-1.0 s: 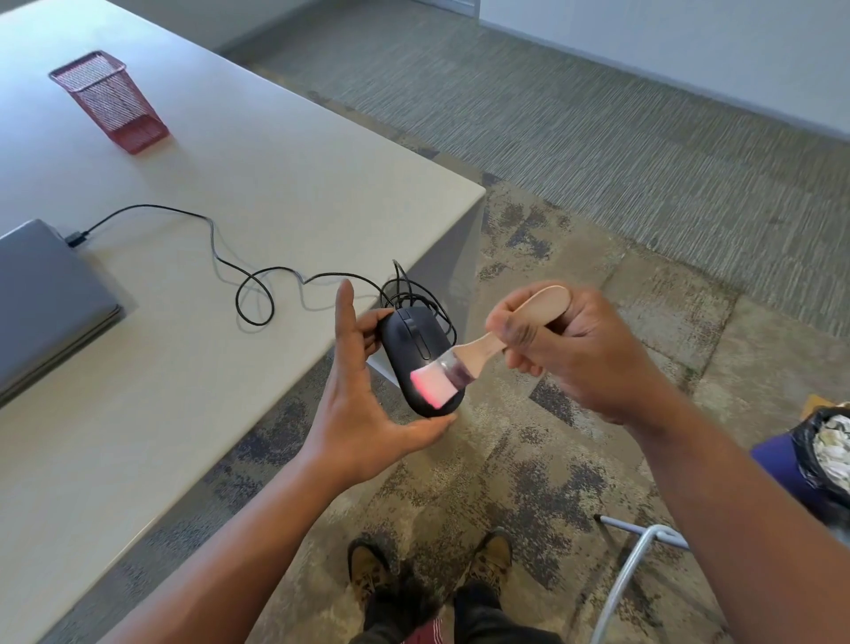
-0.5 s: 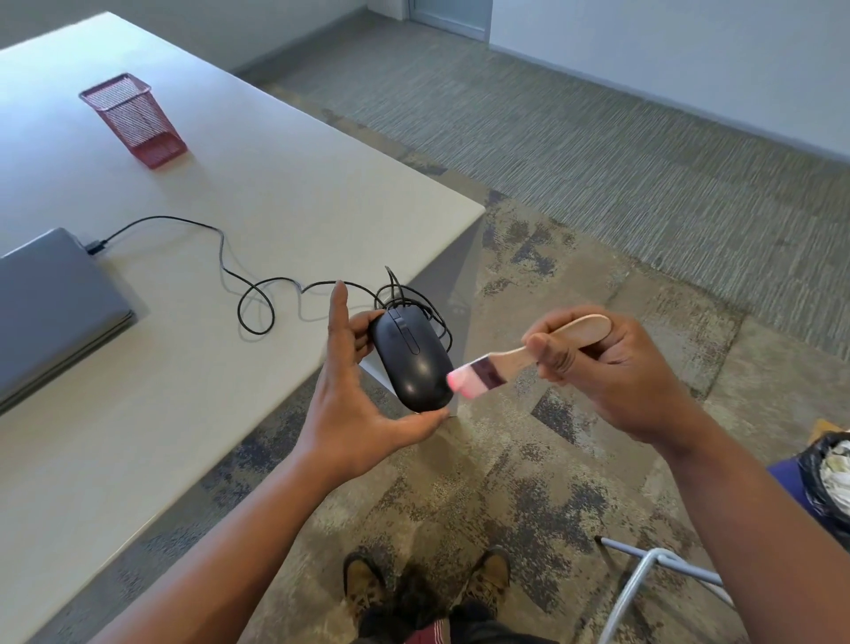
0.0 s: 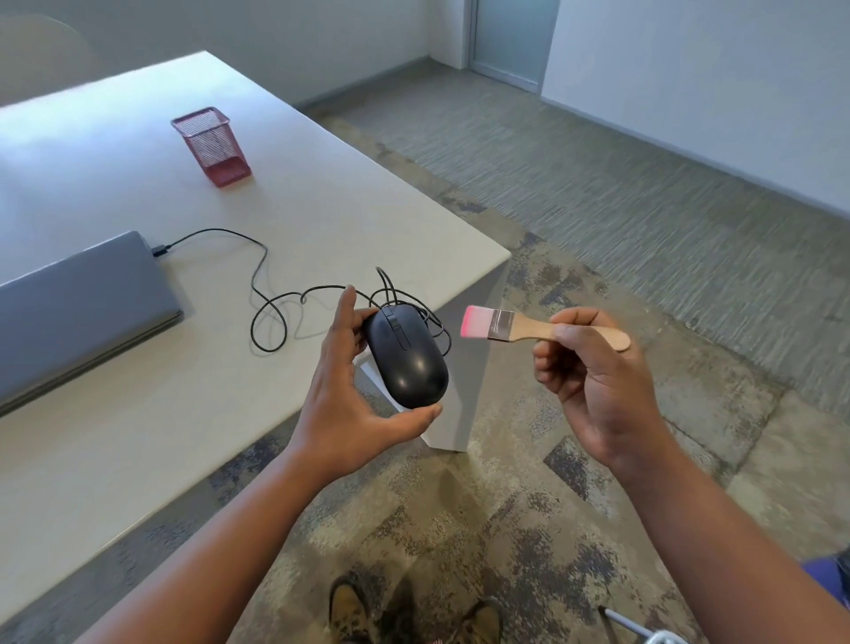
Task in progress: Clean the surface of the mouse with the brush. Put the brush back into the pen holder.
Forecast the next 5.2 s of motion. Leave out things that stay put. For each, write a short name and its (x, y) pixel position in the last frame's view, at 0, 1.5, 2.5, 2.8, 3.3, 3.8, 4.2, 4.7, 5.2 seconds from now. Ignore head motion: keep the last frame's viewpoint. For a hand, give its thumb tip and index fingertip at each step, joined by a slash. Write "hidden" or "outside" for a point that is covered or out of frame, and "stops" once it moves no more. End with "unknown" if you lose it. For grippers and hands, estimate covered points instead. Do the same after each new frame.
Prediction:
black wired computer mouse: (405, 355) (339, 276) (337, 284) stops
wooden brush with pink bristles: (538, 329) (347, 191) (313, 203) (316, 212) (293, 148) (216, 68) (193, 93) (196, 125) (202, 136)
left hand: (432, 413)/(352, 288) (328, 285)/(269, 224) (333, 284)/(279, 232) (331, 281)/(276, 229) (246, 191)/(250, 187) (211, 144)/(150, 113) (215, 143)/(177, 118) (209, 138)/(184, 120) (208, 138)/(182, 118)
right hand: (551, 332)/(552, 322) (361, 200)/(354, 183) (326, 209)/(310, 196) (327, 220)/(311, 206) (306, 149)/(301, 147) (226, 65)/(223, 67) (197, 94)/(195, 96) (209, 117)/(202, 133) (208, 115)/(193, 126)

